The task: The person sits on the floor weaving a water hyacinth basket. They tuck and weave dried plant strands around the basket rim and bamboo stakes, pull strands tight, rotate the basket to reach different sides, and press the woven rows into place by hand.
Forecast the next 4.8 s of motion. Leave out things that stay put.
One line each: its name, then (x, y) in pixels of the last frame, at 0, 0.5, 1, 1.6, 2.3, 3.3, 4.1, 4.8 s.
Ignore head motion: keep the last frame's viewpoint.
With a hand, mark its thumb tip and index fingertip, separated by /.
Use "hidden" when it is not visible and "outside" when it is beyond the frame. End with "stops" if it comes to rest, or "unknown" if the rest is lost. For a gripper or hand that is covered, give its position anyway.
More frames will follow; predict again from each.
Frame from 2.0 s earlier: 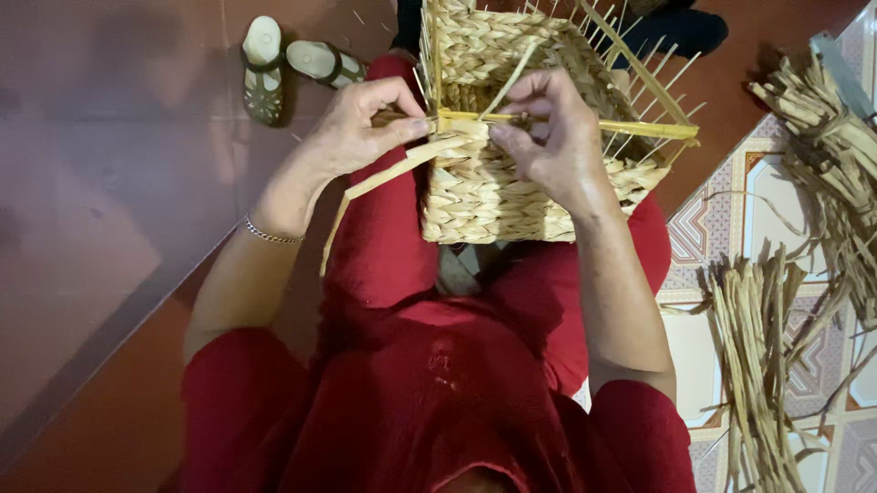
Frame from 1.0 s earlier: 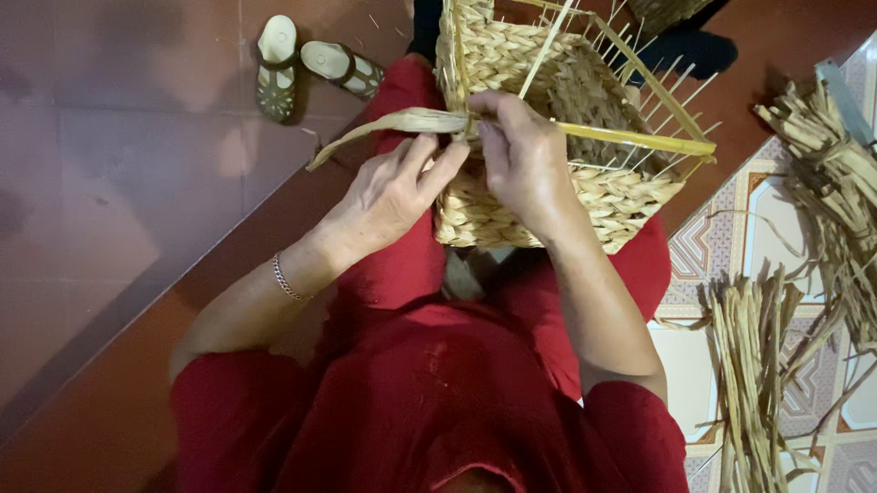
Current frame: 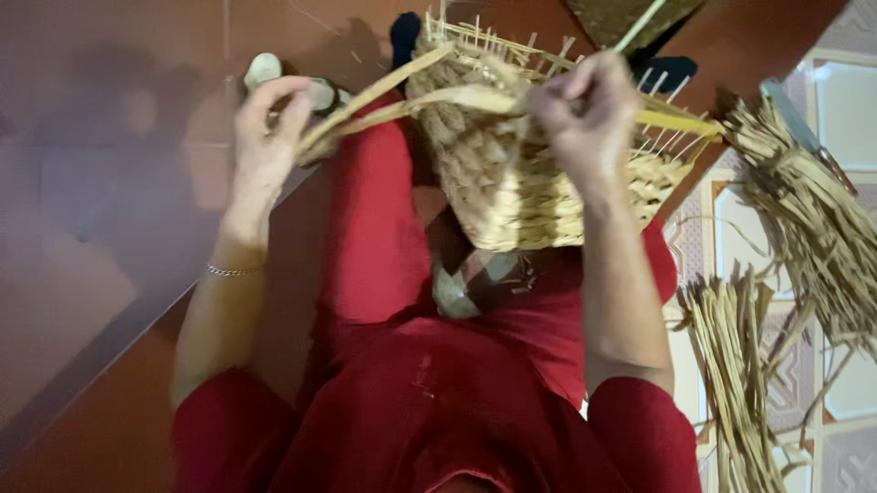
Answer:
woven water hyacinth basket: (541, 144) (568, 178) (581, 224) (599, 238) (584, 236) (604, 258) stops
long dried hyacinth strand: (425, 101) (550, 237) (561, 309) (569, 329) (560, 346) (609, 395) (608, 388) (608, 388)
short dried hyacinth strand: (637, 27) (741, 138) (726, 235) (686, 265) (596, 367) (541, 266) (616, 264) (627, 274)
left hand: (305, 101)/(307, 86) (438, 137)/(423, 95) (449, 189)/(423, 163) (450, 228)/(442, 165) (483, 238)/(480, 231) (674, 330)/(712, 330) (612, 280)/(655, 290) (621, 288)/(650, 285)
right hand: (556, 86)/(573, 85) (788, 218)/(817, 223) (762, 302)/(770, 295) (772, 324)/(778, 314) (772, 326)/(779, 322) (736, 335)/(740, 325) (743, 360)/(736, 356) (700, 359)/(697, 360)

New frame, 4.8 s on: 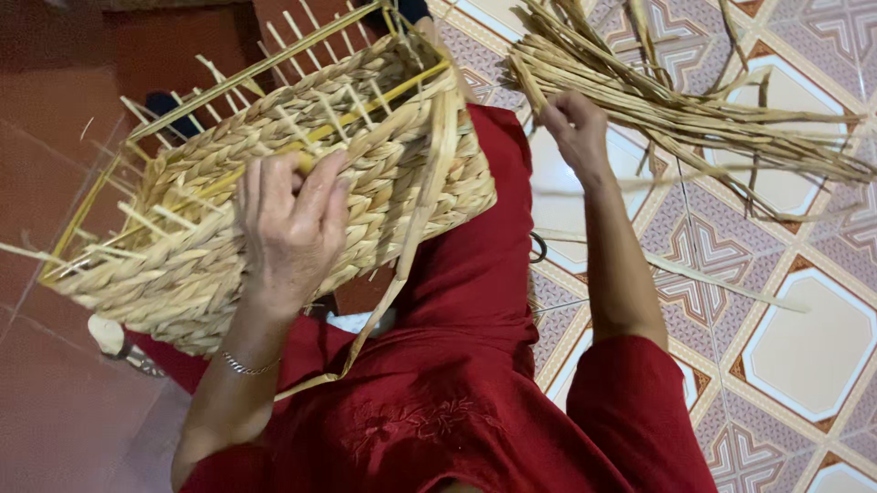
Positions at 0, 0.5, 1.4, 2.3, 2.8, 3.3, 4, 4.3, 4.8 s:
long dried hyacinth strand: (404, 267) (404, 267) (404, 267) (404, 267) (306, 237) (386, 225) (217, 316) (160, 330) (92, 322)
short dried hyacinth strand: (349, 151) (311, 189) (224, 275) (224, 275) hidden hidden hidden hidden hidden
long flat dried hyacinth strand: (617, 185) (446, 259) (176, 250) (204, 242) (194, 247) (219, 284) (330, 229) (301, 245) (283, 248)
left hand: (340, 177)/(341, 152) (306, 233)/(337, 221) (397, 145)/(386, 135) (429, 170)/(457, 157) (361, 145)/(355, 115) (415, 109)/(413, 98) (299, 164)/(286, 163) (285, 207)/(290, 209) (248, 243)/(242, 243)
right hand: (537, 100)/(539, 102) (450, 235)/(445, 233) (454, 99)/(450, 96) (432, 57)/(418, 38) (437, 95)/(419, 77) (446, 68)/(423, 58) (407, 85)/(419, 90) (411, 67)/(426, 77) (387, 62)/(391, 74)

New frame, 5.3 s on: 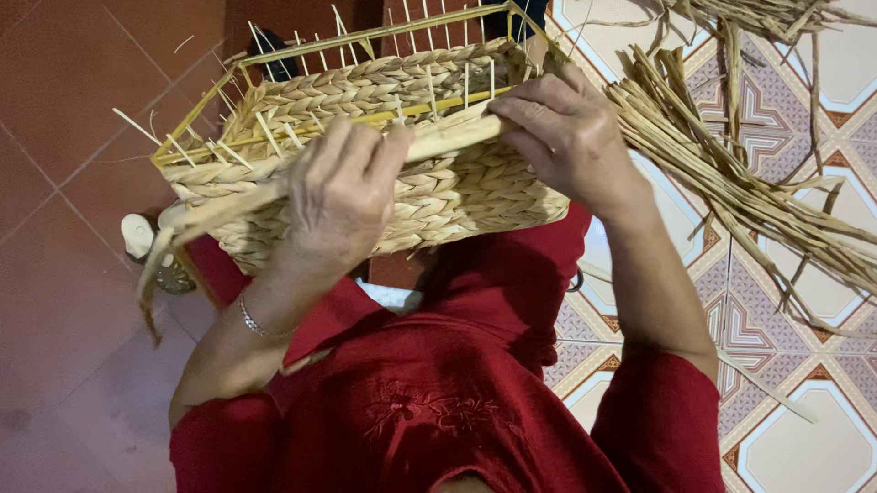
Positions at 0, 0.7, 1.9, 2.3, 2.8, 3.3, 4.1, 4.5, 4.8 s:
long dried hyacinth strand: (254, 199) (288, 239) (408, 232) (413, 232) (394, 224) (297, 212) (313, 165) (315, 154) (304, 163)
long flat dried hyacinth strand: (260, 199) (262, 120) (274, 180) (316, 216) (260, 170) (266, 194) (292, 209) (303, 239) (293, 243)
left hand: (392, 144)/(398, 127) (494, 104)/(497, 80) (409, 115)/(404, 112) (410, 173)/(412, 183) (243, 187)/(203, 149) (414, 190)/(407, 176) (469, 97)/(461, 56) (477, 137)/(474, 142) (437, 131)/(448, 106)
right hand: (505, 127)/(500, 106) (522, 103)/(524, 89) (499, 105)/(504, 110) (508, 83)/(518, 100) (495, 82)/(485, 88) (514, 115)/(494, 90) (506, 106)/(497, 85) (489, 85)/(492, 93) (493, 105)/(479, 97)

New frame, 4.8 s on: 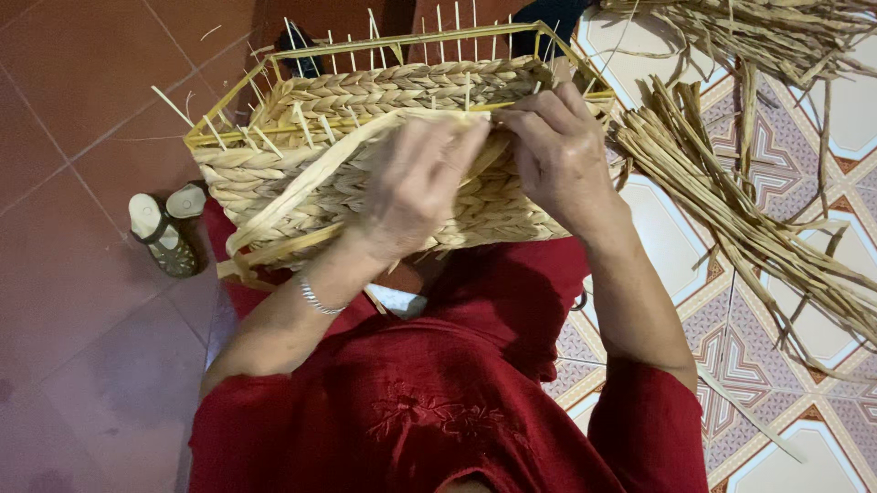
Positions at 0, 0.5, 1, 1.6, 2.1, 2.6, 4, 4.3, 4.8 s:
long dried hyacinth strand: (329, 164) (293, 158) (294, 162) (360, 164) (309, 159) (292, 179) hidden hidden hidden
long flat dried hyacinth strand: (308, 241) (273, 222) (274, 215) (348, 216) (346, 191) (300, 240) (278, 198) (299, 214) (300, 204)
left hand: (460, 145)/(474, 122) (412, 125)/(413, 117) (424, 136)/(420, 125) (334, 178)/(328, 181) (344, 238)/(319, 178) (405, 181)/(408, 163) (429, 146)/(402, 97) (442, 174)/(414, 144) (409, 153)/(406, 154)
right hand: (518, 125)/(506, 116) (502, 132)/(499, 117) (503, 121)/(507, 117) (511, 95)/(525, 79) (501, 100)/(489, 103) (496, 153)/(479, 127) (484, 127)/(479, 120) (484, 112)/(490, 108) (487, 99)/(491, 100)

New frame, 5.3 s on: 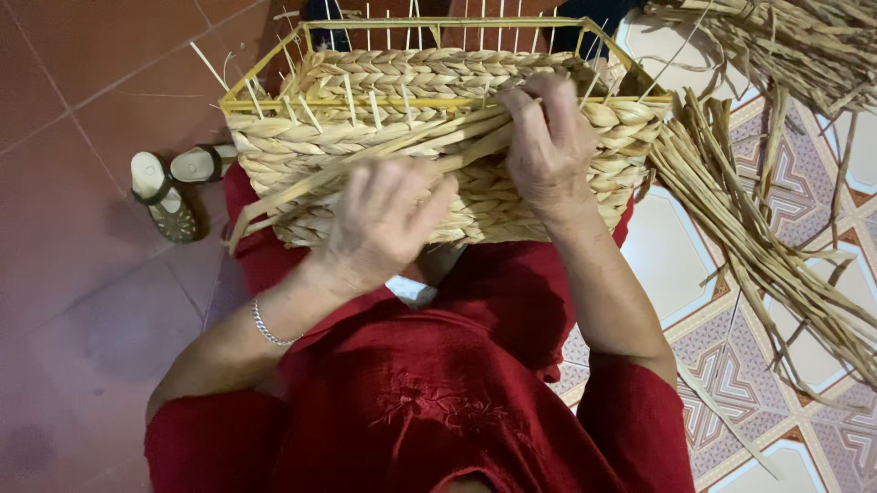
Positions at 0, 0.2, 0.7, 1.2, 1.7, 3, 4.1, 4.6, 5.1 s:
woven water hyacinth basket: (441, 134) (438, 139) (438, 141) (436, 134) (438, 134) (435, 130) (440, 109) (444, 105) (448, 104)
long flat dried hyacinth strand: (336, 167) (331, 154) (333, 171) (267, 189) (265, 135) (264, 155) (203, 140) (313, 139) (326, 116)
left hand: (444, 193)/(445, 171) (415, 190)/(414, 171) (467, 222)/(484, 204) (476, 123)/(484, 112) (432, 126)/(442, 101) (396, 198)/(400, 154) (421, 93)/(391, 41) (444, 178)/(463, 142) (463, 106)/(497, 102)
right hand: (524, 92)/(515, 81) (522, 121)/(505, 98) (498, 136)/(499, 119) (517, 115)/(516, 102) (498, 131)/(490, 115) (474, 154)/(456, 123) (479, 159)/(479, 146) (470, 159)/(475, 142) (453, 151)/(479, 139)

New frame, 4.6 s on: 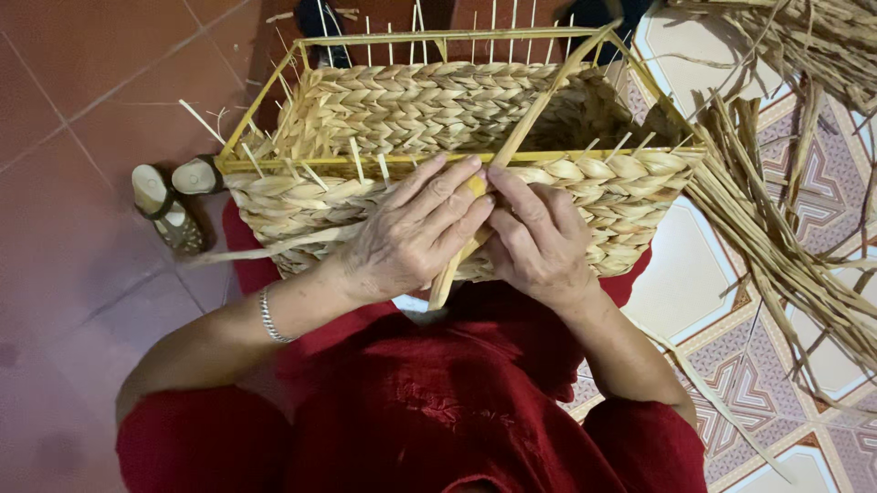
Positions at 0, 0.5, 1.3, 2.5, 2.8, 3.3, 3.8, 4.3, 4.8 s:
long flat dried hyacinth strand: (322, 237) (335, 209) (335, 209) (335, 209) (335, 209) (335, 209) (335, 209) (335, 209) (333, 219)
left hand: (460, 233)/(481, 199) (479, 150)/(516, 143) (483, 162)/(511, 150) (431, 75)/(439, 69) (460, 145)/(421, 156) (476, 149)/(478, 152) (457, 113)/(435, 124) (477, 145)/(491, 140) (472, 144)/(479, 142)
right hand: (488, 211)/(495, 204) (470, 203)/(499, 198) (478, 207)/(502, 204) (503, 189)/(514, 189) (507, 197)/(516, 187) (551, 219)/(557, 194) (541, 195)/(564, 160) (503, 180)/(492, 149) (490, 201)/(495, 163)

